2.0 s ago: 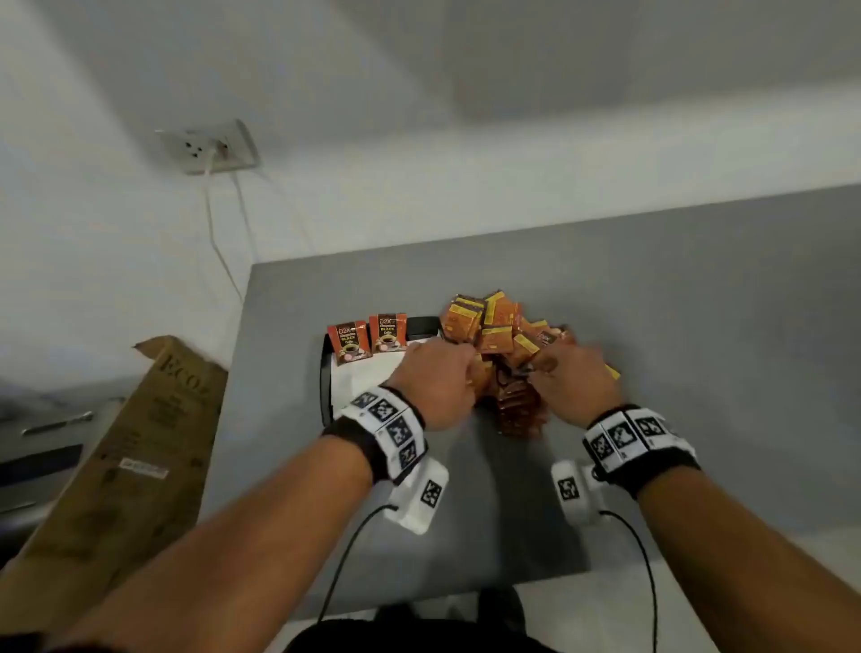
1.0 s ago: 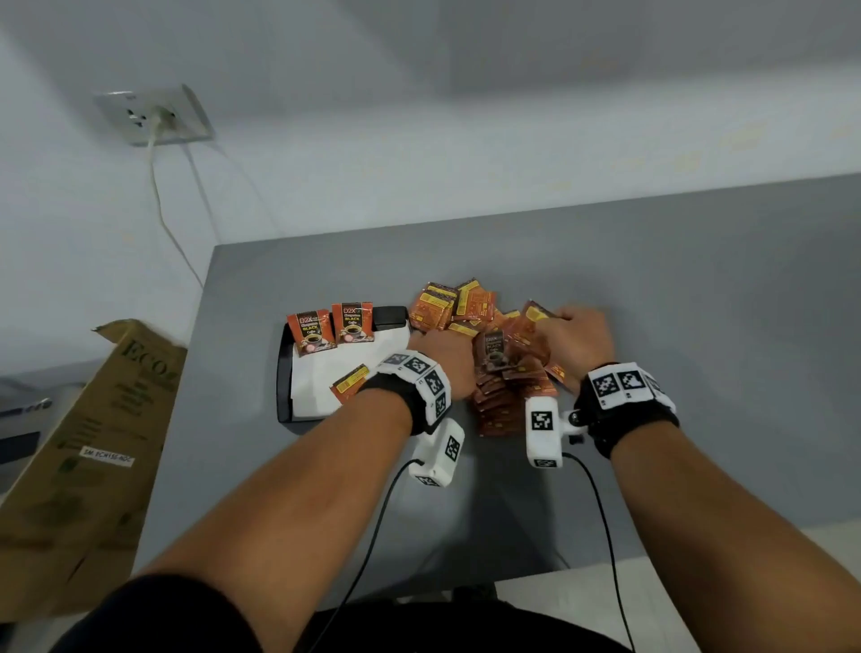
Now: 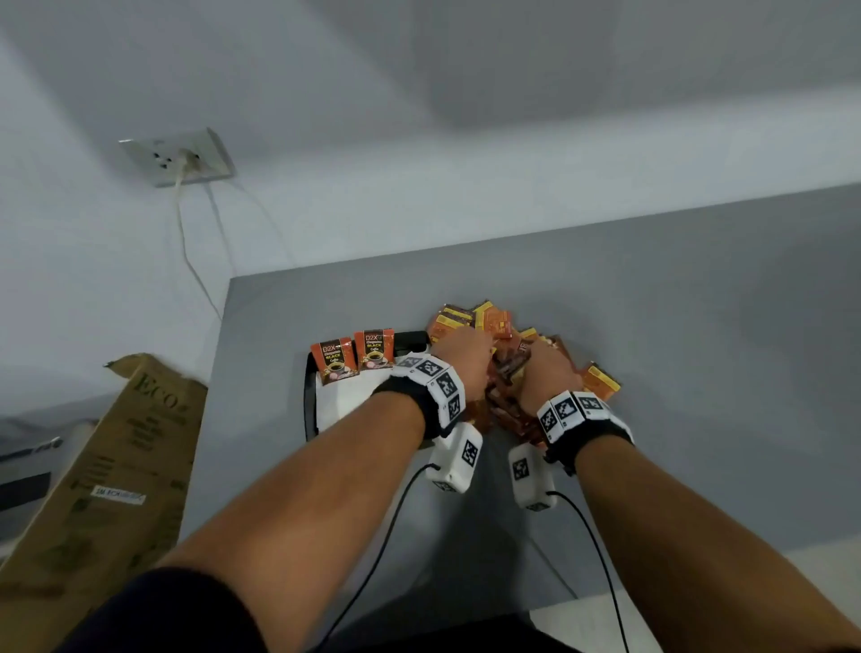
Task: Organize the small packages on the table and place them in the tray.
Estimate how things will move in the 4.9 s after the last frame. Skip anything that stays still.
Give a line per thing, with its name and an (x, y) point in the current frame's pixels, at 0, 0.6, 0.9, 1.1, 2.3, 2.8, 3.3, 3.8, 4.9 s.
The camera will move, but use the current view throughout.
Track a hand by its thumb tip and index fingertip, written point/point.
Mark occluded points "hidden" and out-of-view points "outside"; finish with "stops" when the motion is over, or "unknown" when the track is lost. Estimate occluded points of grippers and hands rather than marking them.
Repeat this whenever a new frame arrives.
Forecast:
bunch of orange sachets: hidden hidden hidden hidden (521, 408) (518, 410) (482, 325) (364, 416) (365, 424)
bunch of orange sachets: (525, 345) (545, 346) (533, 353) (526, 354) (553, 383) (570, 385) (559, 334) (393, 407) (381, 402)
left hand: (475, 367)/(480, 361) (484, 377)/(488, 366) (473, 365)/(490, 343) (473, 361)/(471, 359) (505, 419)/(517, 400) (506, 423)/(518, 399) (476, 347)/(474, 320) (355, 430)/(358, 395) (368, 434)/(368, 412)
right hand: (507, 383)/(522, 354) (536, 365)/(544, 360) (516, 371)/(533, 358) (517, 372)/(533, 364) (546, 394)/(562, 389) (570, 391)/(574, 394) (549, 350)/(548, 333) (402, 410)/(391, 395) (387, 390)/(374, 391)

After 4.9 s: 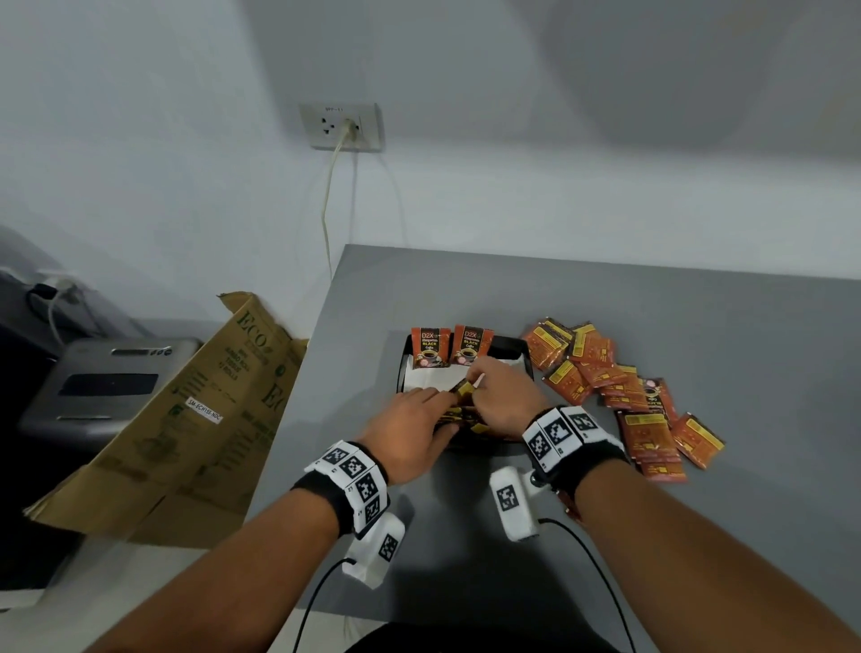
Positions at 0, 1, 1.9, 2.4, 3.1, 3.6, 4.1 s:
bunch of orange sachets: (452, 415) (444, 417) (434, 415) stops
bunch of orange sachets: (468, 397) (472, 417) stops
bunch of orange sachets: (624, 502) (624, 502) (624, 502) (627, 517) (641, 521) (631, 493) (645, 507)
bunch of orange sachets: hidden hidden (563, 373) (645, 424) (693, 431) (649, 434) (695, 430)
left hand: (456, 425)/(457, 403) (447, 440)/(449, 390) (495, 408)/(500, 373) (617, 522)/(615, 475) (588, 515)/(615, 471) (578, 475)/(587, 461) (598, 490)/(610, 460)
right hand: (482, 388)/(467, 385) (474, 435)/(470, 395) (550, 384)/(548, 359) (639, 438)/(663, 384) (679, 445)/(675, 441) (627, 451)/(662, 423) (672, 432)/(680, 451)

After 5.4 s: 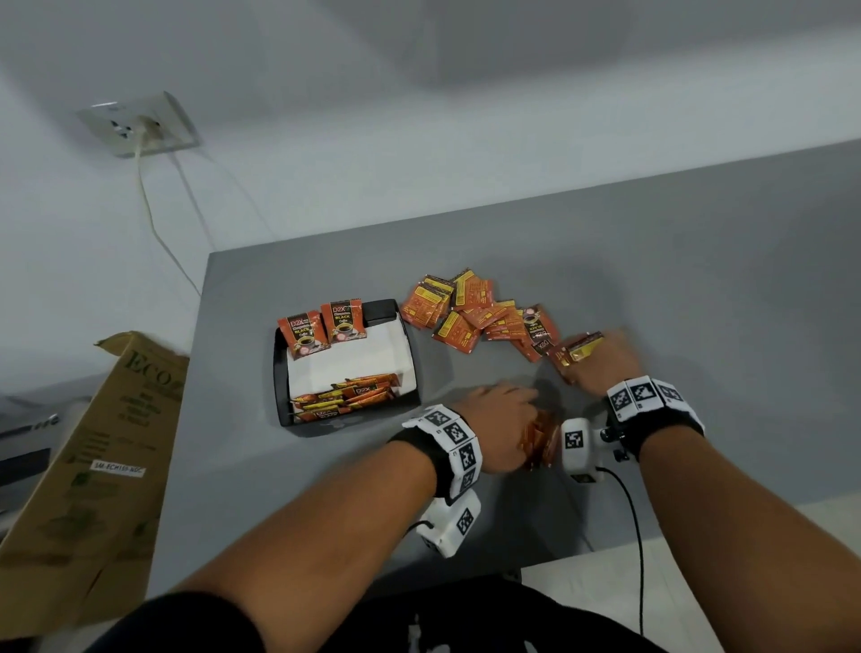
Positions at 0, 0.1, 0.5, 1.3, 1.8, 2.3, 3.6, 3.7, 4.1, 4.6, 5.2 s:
bunch of orange sachets: (541, 436) (540, 444) (484, 374) (330, 390) (334, 393) (333, 390) (319, 387) stops
bunch of orange sachets: (577, 351) (583, 351) (542, 300) (363, 380) (369, 384) (368, 381) stops
bunch of orange sachets: hidden hidden (522, 422) (522, 422) (522, 422) (522, 422) (522, 422) (511, 414) (528, 423) (554, 310) (563, 303)
left hand: (520, 452)/(533, 412) (521, 448)/(530, 417) (486, 393)/(487, 366) (348, 424)/(338, 383) (343, 426)/(333, 378) (344, 416)/(332, 369) (436, 359)/(445, 346) (466, 356)/(475, 342) (486, 332)/(499, 306) (484, 367)/(489, 347) (484, 371)/(454, 346)
right hand: (556, 362)/(576, 364) (562, 368)/(574, 371) (536, 306)/(529, 297) (338, 403)/(351, 372) (346, 419)/(359, 376) (344, 412)/(349, 363) (488, 401)/(503, 382) (504, 426)/(517, 392) (534, 441)/(525, 409) (538, 312)/(546, 333) (541, 309)/(554, 317)

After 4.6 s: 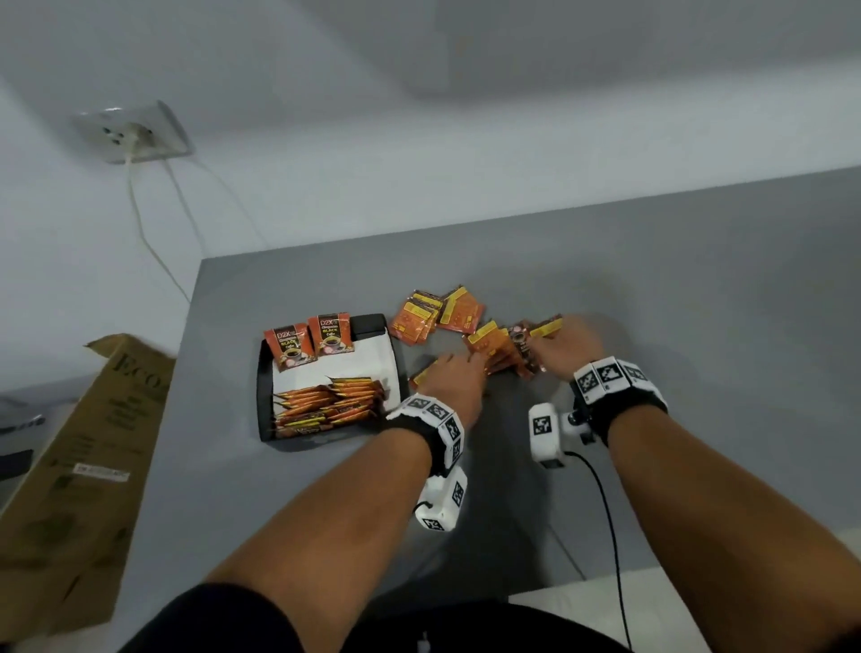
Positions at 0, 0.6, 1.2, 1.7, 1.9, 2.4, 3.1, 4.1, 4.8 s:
bunch of orange sachets: (542, 333) (554, 325) (531, 347) (584, 343) (571, 360) (562, 375) (532, 378) (495, 366) (489, 339)
bunch of orange sachets: hidden (491, 344) (491, 344) (491, 344) (491, 344) (501, 340) (500, 343) (464, 320) (382, 285)
left hand: (471, 386)/(478, 366) (472, 390)/(443, 363) (467, 420)/(453, 379) (452, 422)/(451, 389) (459, 422)/(458, 394) (502, 352)/(500, 338) (501, 363)/(473, 327) (457, 320)/(446, 310) (380, 276)/(376, 265)
right hand: (528, 332)/(535, 354) (532, 328)/(545, 337) (522, 368)/(529, 369) (576, 356)/(579, 361) (562, 376)/(570, 381) (558, 385)/(560, 391) (521, 388)/(525, 396) (479, 380)/(504, 367) (477, 340)/(472, 334)

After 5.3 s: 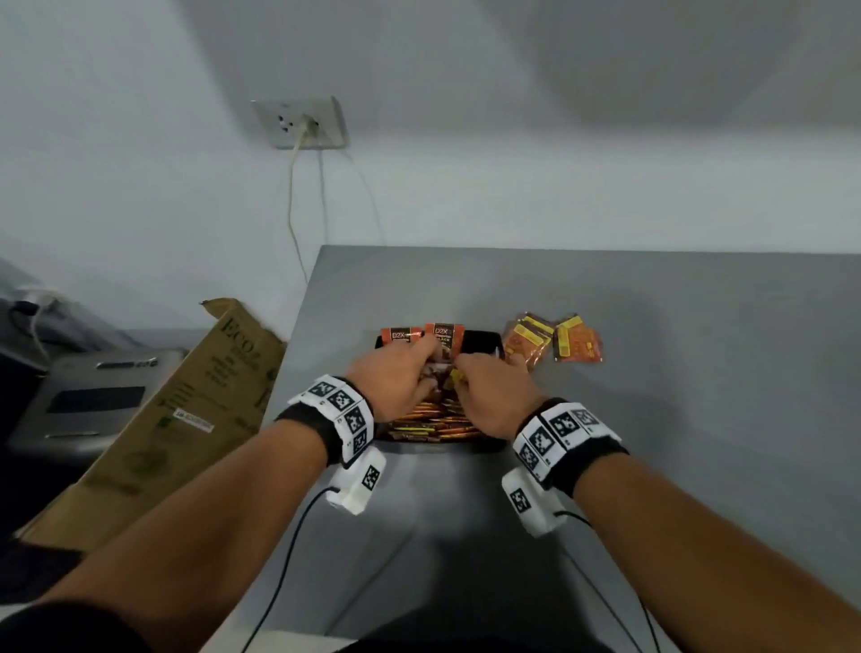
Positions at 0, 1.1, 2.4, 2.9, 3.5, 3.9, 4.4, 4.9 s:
red and black coffee sachet: (401, 335) (401, 335) (401, 335) (401, 335) (401, 335) (401, 335) (401, 335) (417, 361)
bunch of orange sachets: (457, 380) (470, 395) hidden hidden hidden hidden hidden hidden
stack of orange sachets: (527, 338) (527, 338) (575, 344) (575, 368) (461, 315) (418, 345) (424, 359) hidden
stack of orange sachets: (576, 341) (576, 341) (591, 412) (628, 392) (543, 361) (519, 318) (450, 366) hidden
left hand: (436, 379)/(438, 357) (456, 361)/(452, 348) (564, 364)/(563, 326) (568, 385)/(565, 363) (458, 337)/(460, 299) (400, 359)/(417, 334) (421, 368)/(429, 363) (394, 346)/(416, 345)
right hand: (458, 378)/(454, 376) (487, 359)/(486, 350) (592, 426)/(604, 394) (625, 392)/(631, 398) (534, 372)/(564, 364) (536, 326)/(527, 312) (451, 376)/(444, 371) (459, 353)/(461, 355)

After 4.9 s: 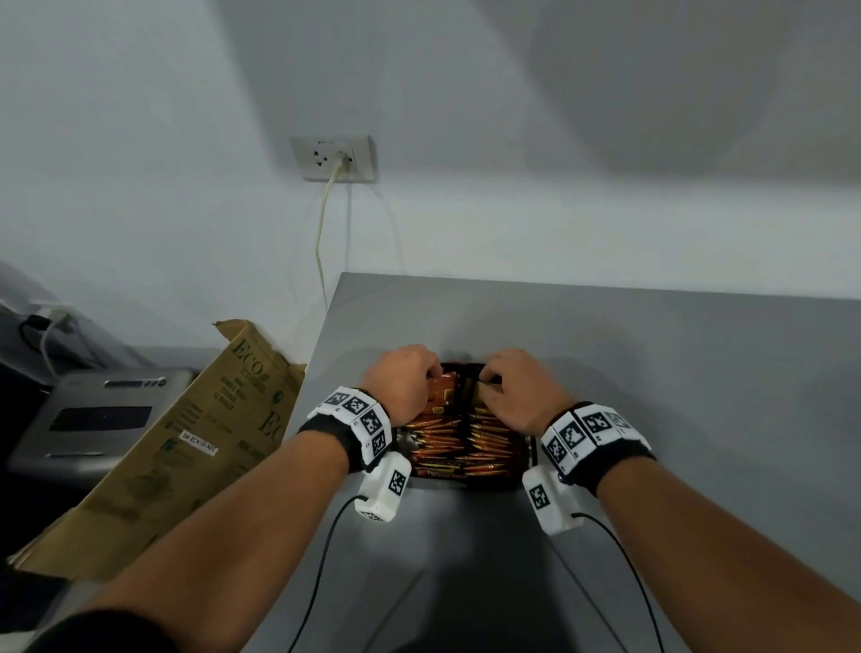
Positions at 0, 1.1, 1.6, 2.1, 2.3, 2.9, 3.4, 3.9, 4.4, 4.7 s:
packed rows of orange sachets: (461, 443) (460, 448) (459, 455) (465, 453) (466, 450) (467, 448) (464, 454) (458, 450) (458, 442) (464, 462)
left hand: (418, 378)/(439, 378) (457, 484)/(460, 409) (468, 498)/(459, 418) (465, 493)/(456, 408) (467, 486)/(453, 412) (454, 467)/(454, 418) (458, 502)/(459, 427) (440, 481)/(450, 425) (447, 474)/(450, 414) (457, 510)/(455, 425)
right hand: (484, 388)/(484, 389) (461, 486)/(460, 407) (453, 493)/(459, 413) (477, 449)/(470, 430) (477, 443)/(474, 422) (483, 429)/(482, 424) (477, 476)/(472, 431) (474, 478)/(474, 423) (468, 472)/(469, 411) (474, 450)/(467, 426)

